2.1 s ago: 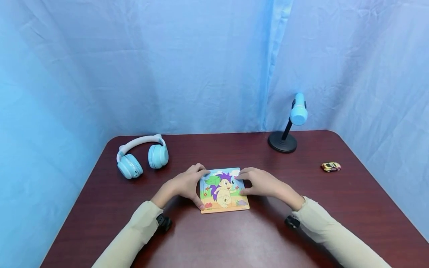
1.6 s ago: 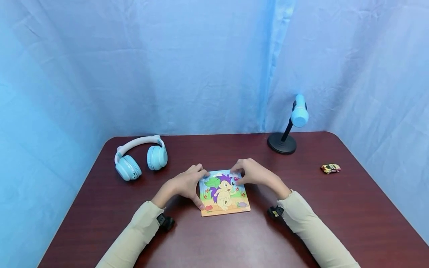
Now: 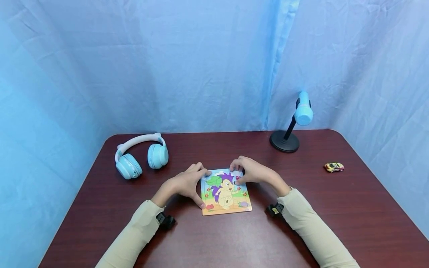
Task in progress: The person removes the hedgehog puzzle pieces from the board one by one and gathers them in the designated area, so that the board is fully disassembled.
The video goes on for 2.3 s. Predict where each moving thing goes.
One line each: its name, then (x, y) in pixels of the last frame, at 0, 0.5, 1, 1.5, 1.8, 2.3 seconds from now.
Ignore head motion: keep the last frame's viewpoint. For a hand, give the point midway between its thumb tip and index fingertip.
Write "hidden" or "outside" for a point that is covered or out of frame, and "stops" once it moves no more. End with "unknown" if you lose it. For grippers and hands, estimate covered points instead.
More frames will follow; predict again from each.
right hand: (236, 177) (234, 177) (233, 179) (235, 178) (236, 178) (244, 169)

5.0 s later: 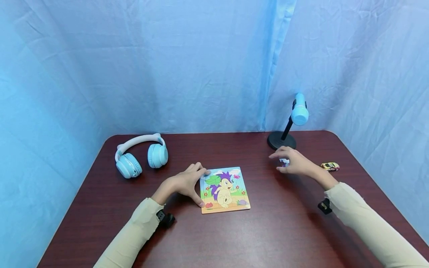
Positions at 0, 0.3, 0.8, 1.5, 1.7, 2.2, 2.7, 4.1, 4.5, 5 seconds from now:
purple and green edge puzzle piece: (223, 176) (223, 176) (223, 176) (223, 177) (223, 177) (223, 176) (224, 175) (228, 173) (243, 168) (261, 166)
right hand: (276, 162) (254, 167) (227, 176) (224, 178) (224, 178) (224, 177) (224, 177) (229, 174) (242, 169) (261, 165)

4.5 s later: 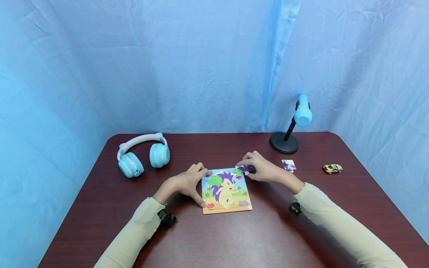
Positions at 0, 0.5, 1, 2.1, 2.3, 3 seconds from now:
purple and green edge puzzle piece: (245, 169) (263, 166) (272, 165) (275, 165) (275, 165) hidden
right hand: (244, 170) (263, 166) (273, 165) stops

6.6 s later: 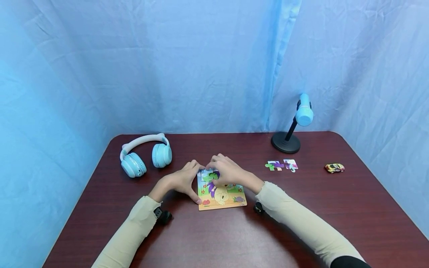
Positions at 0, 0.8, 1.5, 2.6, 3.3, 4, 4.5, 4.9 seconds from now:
blue and green corner puzzle piece: (210, 175) (218, 173) (244, 169) (255, 166) stops
right hand: (213, 176) (222, 173) (247, 168) (260, 166) (260, 165) (250, 168) (236, 180) (232, 187)

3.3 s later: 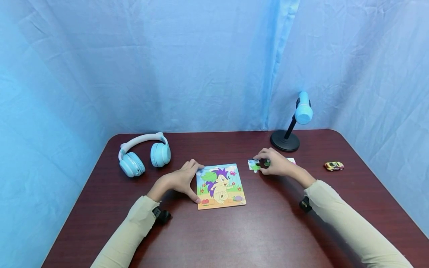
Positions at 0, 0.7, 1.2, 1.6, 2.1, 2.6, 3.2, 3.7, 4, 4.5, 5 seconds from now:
blue, green and peach side puzzle piece: (233, 185) (233, 185) (233, 185) (233, 185) (232, 184) (232, 184) (232, 183) (232, 183) (232, 183) (234, 183) (252, 180)
right hand: (259, 164) (250, 167) (235, 180) (231, 186) (230, 188) (230, 188) (229, 187) (231, 188) (233, 187) (236, 186) (256, 180)

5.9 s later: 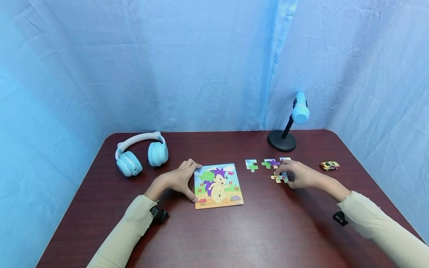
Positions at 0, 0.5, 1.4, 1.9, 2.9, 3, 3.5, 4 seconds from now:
blue, green and peach side puzzle piece: (280, 178) (290, 178) stops
right hand: (283, 179) (293, 178) (294, 178) (273, 178) (221, 186) stops

